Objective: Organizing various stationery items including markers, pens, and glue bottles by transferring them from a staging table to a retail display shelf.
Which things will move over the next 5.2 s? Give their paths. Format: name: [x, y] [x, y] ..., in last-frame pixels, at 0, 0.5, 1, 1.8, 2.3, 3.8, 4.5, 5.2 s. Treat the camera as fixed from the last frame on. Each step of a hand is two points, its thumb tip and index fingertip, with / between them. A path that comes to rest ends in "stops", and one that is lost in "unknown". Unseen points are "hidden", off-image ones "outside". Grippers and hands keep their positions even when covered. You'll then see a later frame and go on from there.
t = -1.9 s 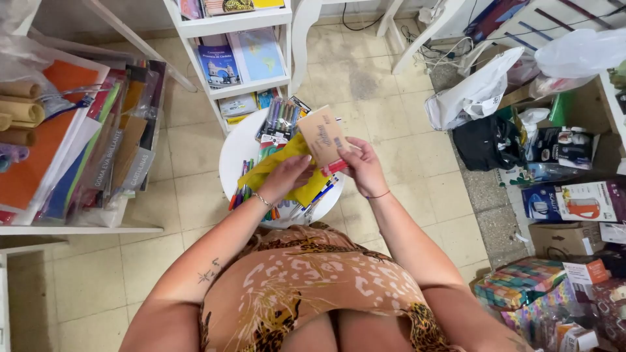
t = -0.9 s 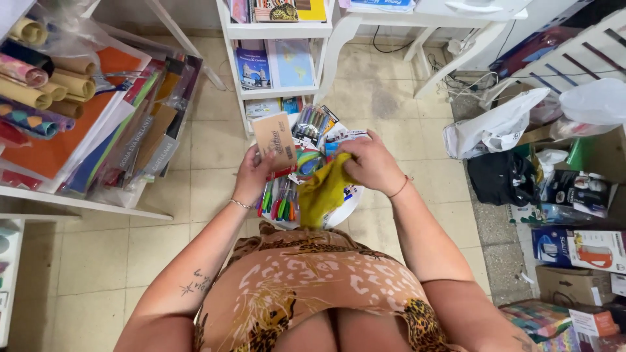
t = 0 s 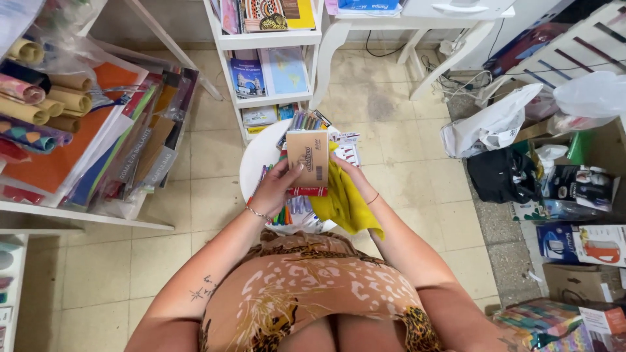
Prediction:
tan cardboard box with red end: [307, 161] [268, 163] [194, 224] outside outside outside outside outside
yellow cleaning cloth: [343, 198] [317, 181] stops
left hand: [303, 164]/[299, 154] [267, 167]/[262, 162] [196, 224]/[190, 218] outside outside outside outside outside
right hand: [333, 146]/[320, 152] [304, 174]/[305, 155] [219, 214]/[217, 214] outside outside outside outside outside

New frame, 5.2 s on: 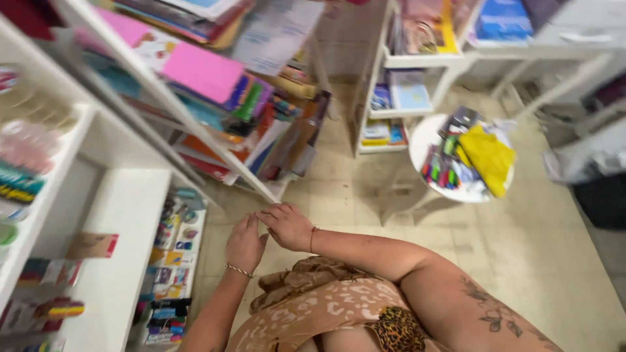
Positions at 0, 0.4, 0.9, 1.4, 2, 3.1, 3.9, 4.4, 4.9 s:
yellow cleaning cloth: [487, 156] [487, 156] [487, 156] [487, 156] [495, 149] [527, 128] [501, 125] [535, 100] [543, 107]
blue correction tape blister pack: hidden hidden hidden hidden hidden [471, 141] [487, 132] [499, 126] [498, 115]
left hand: [266, 236]/[256, 215] [386, 227]/[384, 201] [468, 225]/[470, 209] [461, 177]/[469, 168] [474, 164]/[469, 157] [477, 145]/[456, 142] [483, 134]/[472, 131] [496, 127]/[482, 128] [498, 117]/[481, 122]
right hand: [267, 229]/[258, 215] [393, 220]/[390, 203] [485, 226]/[481, 207] [487, 182]/[485, 170] [495, 162]/[511, 140] [520, 139]/[537, 119] [486, 138]/[488, 124] [515, 109]/[522, 105] [509, 115]/[511, 115]

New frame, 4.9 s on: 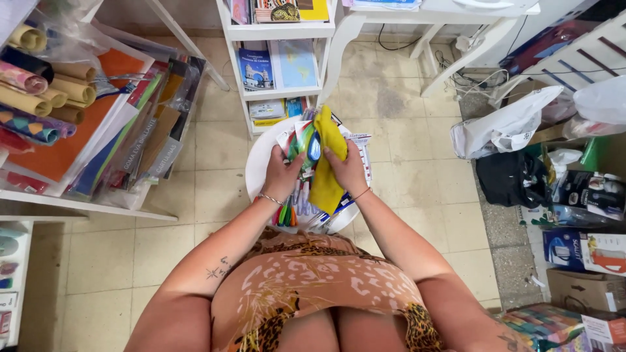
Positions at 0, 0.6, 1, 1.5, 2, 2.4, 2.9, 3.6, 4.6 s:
yellow cleaning cloth: [329, 159] [339, 161] [302, 166] [308, 158] [333, 160] [324, 185] [328, 188] [328, 188] [308, 177]
blue correction tape blister pack: [310, 146] [319, 155] [310, 162] [299, 171] [301, 156] [300, 154] [322, 164] [316, 176] [294, 193]
green correction tape blister pack: [292, 146] [292, 177] [292, 179] [292, 182] [292, 185] [290, 183] [289, 180] [289, 179] [289, 169]
left hand: [304, 153]/[291, 154] [299, 176]/[282, 165] [287, 139]/[303, 151] [310, 181]/[305, 161] [283, 148]/[285, 149] [305, 172]/[308, 154] [286, 181]/[275, 172] [281, 179]/[276, 178] [286, 162]/[285, 153]
right hand: [321, 148]/[330, 143] [333, 156]/[348, 148] [315, 181]/[315, 164] [312, 164]/[316, 146] [333, 153]/[341, 140] [329, 161]/[336, 152] [329, 162]/[326, 168] [320, 178]/[323, 173] [316, 168]/[308, 152]

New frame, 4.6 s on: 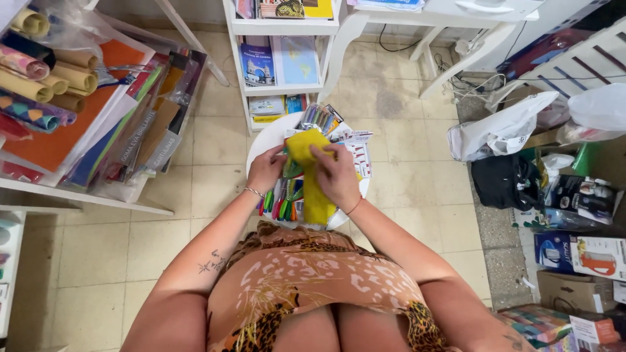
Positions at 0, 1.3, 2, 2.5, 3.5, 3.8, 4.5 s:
yellow cleaning cloth: [313, 171] [335, 198] [328, 167] [330, 163] stops
blue correction tape blister pack: [292, 191] [292, 191] hidden hidden hidden [259, 182] [34, 313]
green correction tape blister pack: [291, 164] [326, 145] [298, 182] [299, 183] [295, 174] [240, 194] [34, 337]
left hand: [289, 157]/[288, 148] [312, 147]/[308, 139] [292, 174]/[288, 174] [300, 170]/[289, 164] [282, 155]/[276, 155] [214, 194]/[213, 193] outside/[40, 348]
right hand: [319, 164]/[312, 147] [338, 142]/[334, 128] [337, 157]/[337, 147] [337, 173]/[335, 162] [316, 179]/[313, 169] [276, 192]/[270, 172] [61, 327]/[66, 314]

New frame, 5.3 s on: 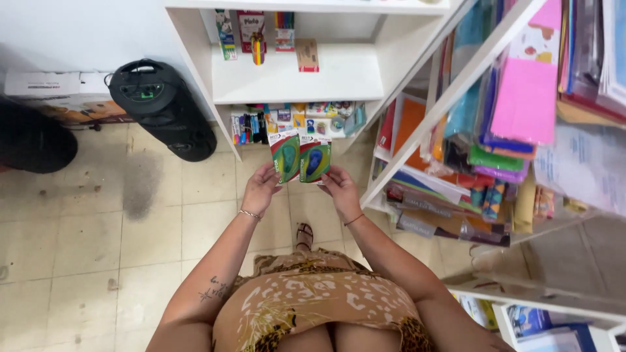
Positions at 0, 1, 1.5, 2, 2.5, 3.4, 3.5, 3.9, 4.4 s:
blue correction tape blister pack: [315, 160] [306, 77] [301, 62] [291, 61] [290, 59] [290, 55] stops
green correction tape blister pack: [286, 157] [286, 64] [284, 61] hidden hidden hidden [279, 45] [282, 34] hidden
left hand: [280, 174]/[275, 162] [280, 85]/[280, 79] [280, 66]/[279, 61] [279, 57]/[279, 57] [281, 67]/[283, 67] [283, 70]/[282, 56] [283, 71]/[282, 57] [283, 91]/[279, 72] [295, 162]/[306, 133]
right hand: [323, 175]/[328, 166] [307, 85]/[312, 84] [305, 65]/[308, 62] [297, 56]/[297, 53] [294, 56]/[295, 54] [292, 68]/[283, 51] [294, 72]/[283, 54] [293, 88]/[282, 63] [303, 159]/[308, 135]

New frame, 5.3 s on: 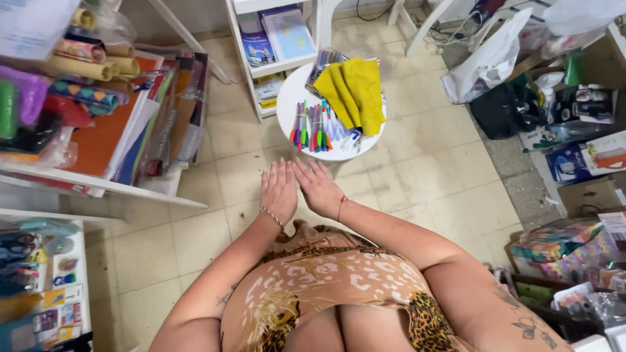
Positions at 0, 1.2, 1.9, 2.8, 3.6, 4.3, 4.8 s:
yellow cleaning cloth: [353, 93] [347, 92] [325, 115] [321, 106] [332, 114] stops
blue and red crayon box: hidden hidden [357, 84] [359, 85] [369, 72] [328, 55] [335, 42]
left hand: [292, 187]/[289, 165] [337, 115]/[335, 99] [315, 99]/[299, 77] [364, 103]/[353, 92] [327, 81]/[318, 66] [315, 92]/[305, 82] [316, 87]/[316, 79]
right hand: [302, 188]/[293, 165] [354, 93]/[382, 66] [355, 92]/[358, 86] [362, 95]/[370, 95] [368, 82]/[373, 84] [327, 63]/[339, 66] [335, 66]/[337, 56]

